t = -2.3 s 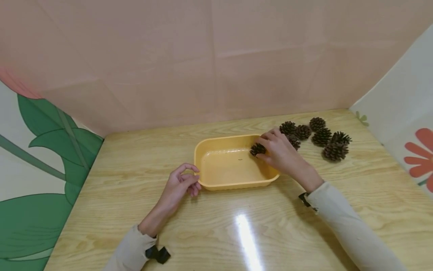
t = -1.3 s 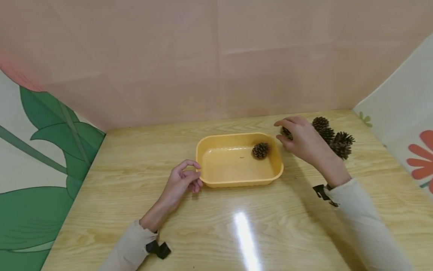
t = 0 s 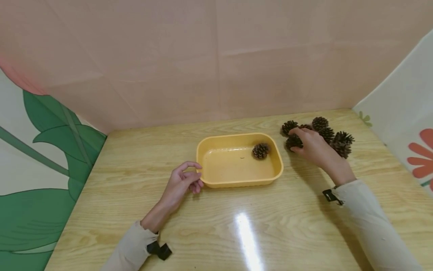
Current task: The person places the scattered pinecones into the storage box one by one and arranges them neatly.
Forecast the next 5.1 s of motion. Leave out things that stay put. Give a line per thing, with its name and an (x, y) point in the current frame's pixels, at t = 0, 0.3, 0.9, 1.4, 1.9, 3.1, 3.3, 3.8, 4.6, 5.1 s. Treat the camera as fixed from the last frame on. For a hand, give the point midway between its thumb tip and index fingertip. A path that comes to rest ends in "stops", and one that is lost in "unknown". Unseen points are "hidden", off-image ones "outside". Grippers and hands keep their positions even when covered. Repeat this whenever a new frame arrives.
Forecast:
brown pinecone: (294, 142) (295, 142) (294, 144) (295, 142) (295, 139) (269, 151) (268, 153) (267, 161) (266, 166) (265, 168)
right hand: (298, 141) (299, 142) (300, 142) (300, 140) (299, 137) (274, 150) (272, 153) (272, 159) stops

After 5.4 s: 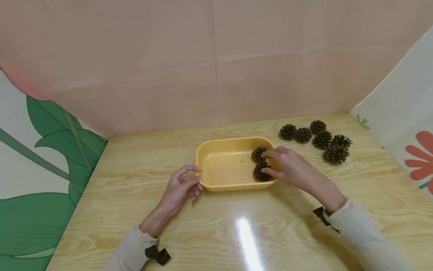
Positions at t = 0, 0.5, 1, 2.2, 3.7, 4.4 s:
large brown pinecone: (336, 154) (336, 154) (336, 154) (336, 154) (331, 155) (323, 148)
right hand: (270, 164) (271, 163) (278, 156) (329, 137) (333, 147) (323, 141)

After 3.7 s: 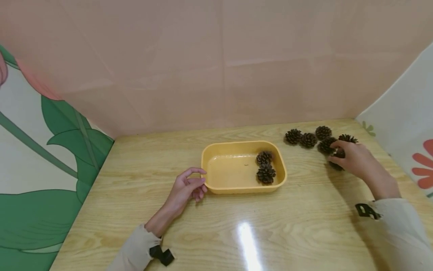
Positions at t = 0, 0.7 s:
large brown pinecone: (338, 160) (330, 152)
right hand: (338, 152) (329, 146)

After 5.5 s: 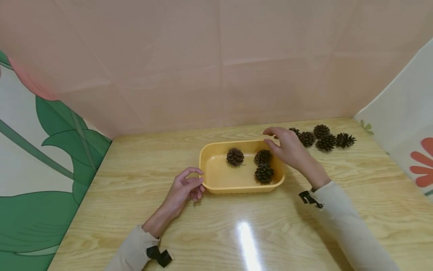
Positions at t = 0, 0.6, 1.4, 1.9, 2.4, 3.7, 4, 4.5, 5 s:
brown pinecone: (294, 132) (294, 132) (292, 136) (290, 137) (290, 140) (286, 134) (284, 134) (280, 133) (273, 133)
right hand: (271, 138) (294, 129) (298, 133) (296, 137) (296, 140) (290, 131) (289, 131) (284, 131) (277, 132)

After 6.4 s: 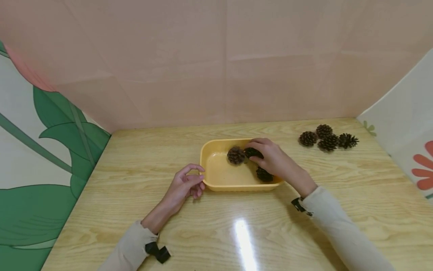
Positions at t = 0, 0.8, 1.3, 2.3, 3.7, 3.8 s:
right hand: (254, 153) (252, 155) (254, 156) (267, 144) (313, 127) (315, 127)

